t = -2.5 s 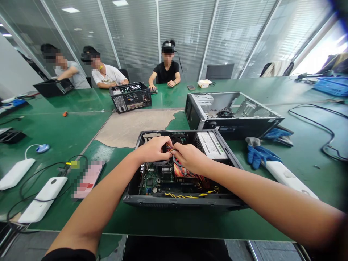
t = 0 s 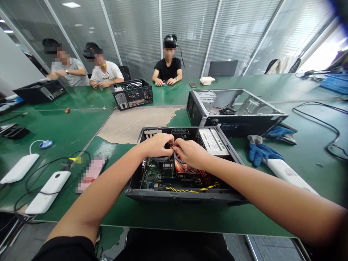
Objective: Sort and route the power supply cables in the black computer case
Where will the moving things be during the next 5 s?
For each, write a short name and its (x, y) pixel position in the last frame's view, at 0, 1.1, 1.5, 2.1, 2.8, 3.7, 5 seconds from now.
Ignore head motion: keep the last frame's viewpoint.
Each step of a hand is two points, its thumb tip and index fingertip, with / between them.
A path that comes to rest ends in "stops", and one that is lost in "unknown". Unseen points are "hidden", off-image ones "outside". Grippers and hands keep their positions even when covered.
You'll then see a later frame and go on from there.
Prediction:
multicolored power cable bundle: (175, 149) (175, 149) (176, 144) (178, 150) (178, 152) (181, 159) (181, 162)
left hand: (173, 151)/(172, 149) (175, 153)/(172, 150) (173, 148)/(173, 146) (176, 153)/(172, 152) (178, 155)/(171, 153) (178, 164)/(170, 160) (180, 167)/(171, 163)
right hand: (176, 148)/(175, 149) (176, 148)/(177, 151) (176, 144)/(175, 149) (179, 150)/(177, 154) (180, 151)/(176, 154) (186, 159)/(184, 164) (182, 159)/(186, 167)

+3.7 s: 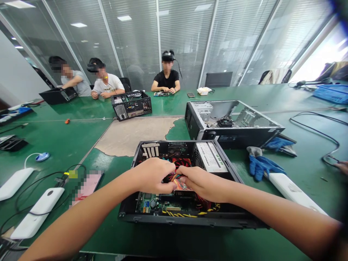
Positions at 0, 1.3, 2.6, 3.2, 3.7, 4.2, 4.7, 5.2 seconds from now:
multicolored power cable bundle: (178, 178) (178, 181) (178, 179) (187, 183) (188, 184) (200, 167) (214, 160) (217, 160)
left hand: (175, 184)/(167, 180) (177, 187)/(168, 181) (178, 188)/(167, 180) (184, 204)/(171, 187) (181, 187)/(174, 182) (175, 177)/(170, 178) (144, 154)/(140, 146) (141, 164)/(143, 159)
right hand: (183, 179)/(181, 185) (179, 178)/(184, 187) (182, 184)/(182, 187) (194, 181)/(195, 182) (195, 182)/(199, 180) (212, 169)/(211, 160) (216, 163)/(211, 153) (217, 164)/(210, 161)

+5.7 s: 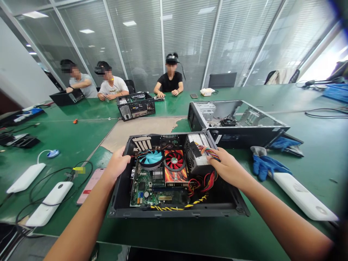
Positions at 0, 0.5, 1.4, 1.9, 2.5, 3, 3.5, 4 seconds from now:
black computer case with motherboard: (177, 175) (160, 147) (161, 134) (162, 130) (165, 129) (165, 130) stops
multicolored power cable bundle: (210, 154) (193, 141) (190, 133) (192, 127) (191, 140) (186, 142) stops
CPU cooler with blue fan: (151, 159) (151, 159) (151, 159) (151, 159) (151, 159) (151, 159) (152, 148) (153, 145)
left hand: (128, 160)/(134, 153) (119, 145)/(122, 129) (126, 133)/(127, 118) (129, 129)/(131, 117) (133, 129)/(132, 114) (141, 137)/(138, 126) (157, 153)/(152, 144) (159, 150)/(158, 142)
right hand: (208, 157)/(200, 150) (197, 142)/(193, 127) (195, 133)/(192, 119) (194, 126)/(191, 115) (191, 134)/(187, 120) (197, 138)/(189, 122) stops

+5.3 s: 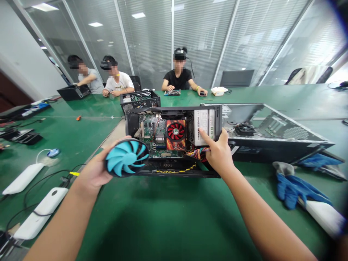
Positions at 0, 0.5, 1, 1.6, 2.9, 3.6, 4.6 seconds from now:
black computer case with motherboard: (173, 141) (174, 141) (173, 142) (174, 142) (173, 149) (173, 152) (173, 159)
multicolored power cable bundle: (198, 154) (198, 155) (198, 156) (198, 155) (198, 168) (197, 176) (194, 192)
CPU cooler with blue fan: (127, 158) (109, 147) hidden hidden (114, 152) stops
left hand: (118, 143)/(130, 139) (103, 140)/(104, 136) unknown
right hand: (211, 148)/(201, 129) (211, 150)/(201, 130) (212, 150)/(201, 131) (211, 150)/(201, 131) (213, 162)/(204, 144) (213, 170)/(205, 152) (208, 180)/(204, 169)

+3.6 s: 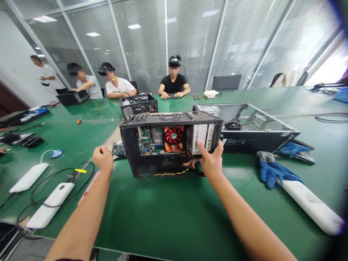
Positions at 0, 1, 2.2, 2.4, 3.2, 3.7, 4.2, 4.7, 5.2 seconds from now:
multicolored power cable bundle: (192, 164) (190, 179) (190, 179) (178, 191) (173, 189) (179, 192) (175, 189) (175, 188) (178, 185)
left hand: (103, 148)/(105, 148) (163, 155)/(169, 146) (165, 178)/(165, 177) (166, 178)/(165, 178) (173, 192)/(173, 177) (177, 199)/(174, 195) (175, 191)/(174, 189) (170, 183)/(173, 181) (169, 180)/(168, 180)
right hand: (206, 158)/(198, 143) (202, 168)/(198, 158) (186, 185)/(179, 187) (185, 182)/(179, 183) (181, 186)/(175, 185) (183, 184)/(179, 185) (179, 196)/(174, 187) (176, 191)/(180, 194) (181, 187)/(182, 192)

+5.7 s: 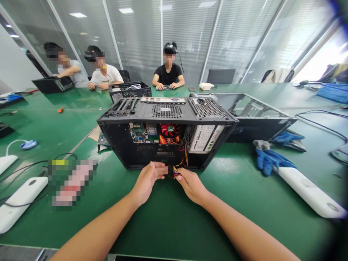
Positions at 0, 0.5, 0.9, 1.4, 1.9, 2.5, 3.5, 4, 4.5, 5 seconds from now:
multicolored power cable bundle: (175, 172) (174, 170) (171, 175) (170, 176) (168, 181) (171, 175) (168, 172) (170, 175) (168, 177) (168, 179)
left hand: (155, 162)/(164, 168) (153, 159)/(165, 161) (156, 163)/(158, 174) (153, 159)/(166, 166) (167, 169)/(165, 177) (170, 178)/(171, 170) (170, 175)/(165, 168) (169, 180)/(167, 175) (167, 173)/(170, 178) (169, 189)/(170, 180)
right hand: (177, 175)/(177, 180) (177, 174)/(177, 180) (174, 177)/(175, 182) (172, 179)/(171, 181) (172, 182)/(168, 178) (174, 176)/(172, 175) (173, 176)/(169, 173) (173, 174)/(173, 180) (174, 180)/(173, 181) (172, 180)/(173, 183)

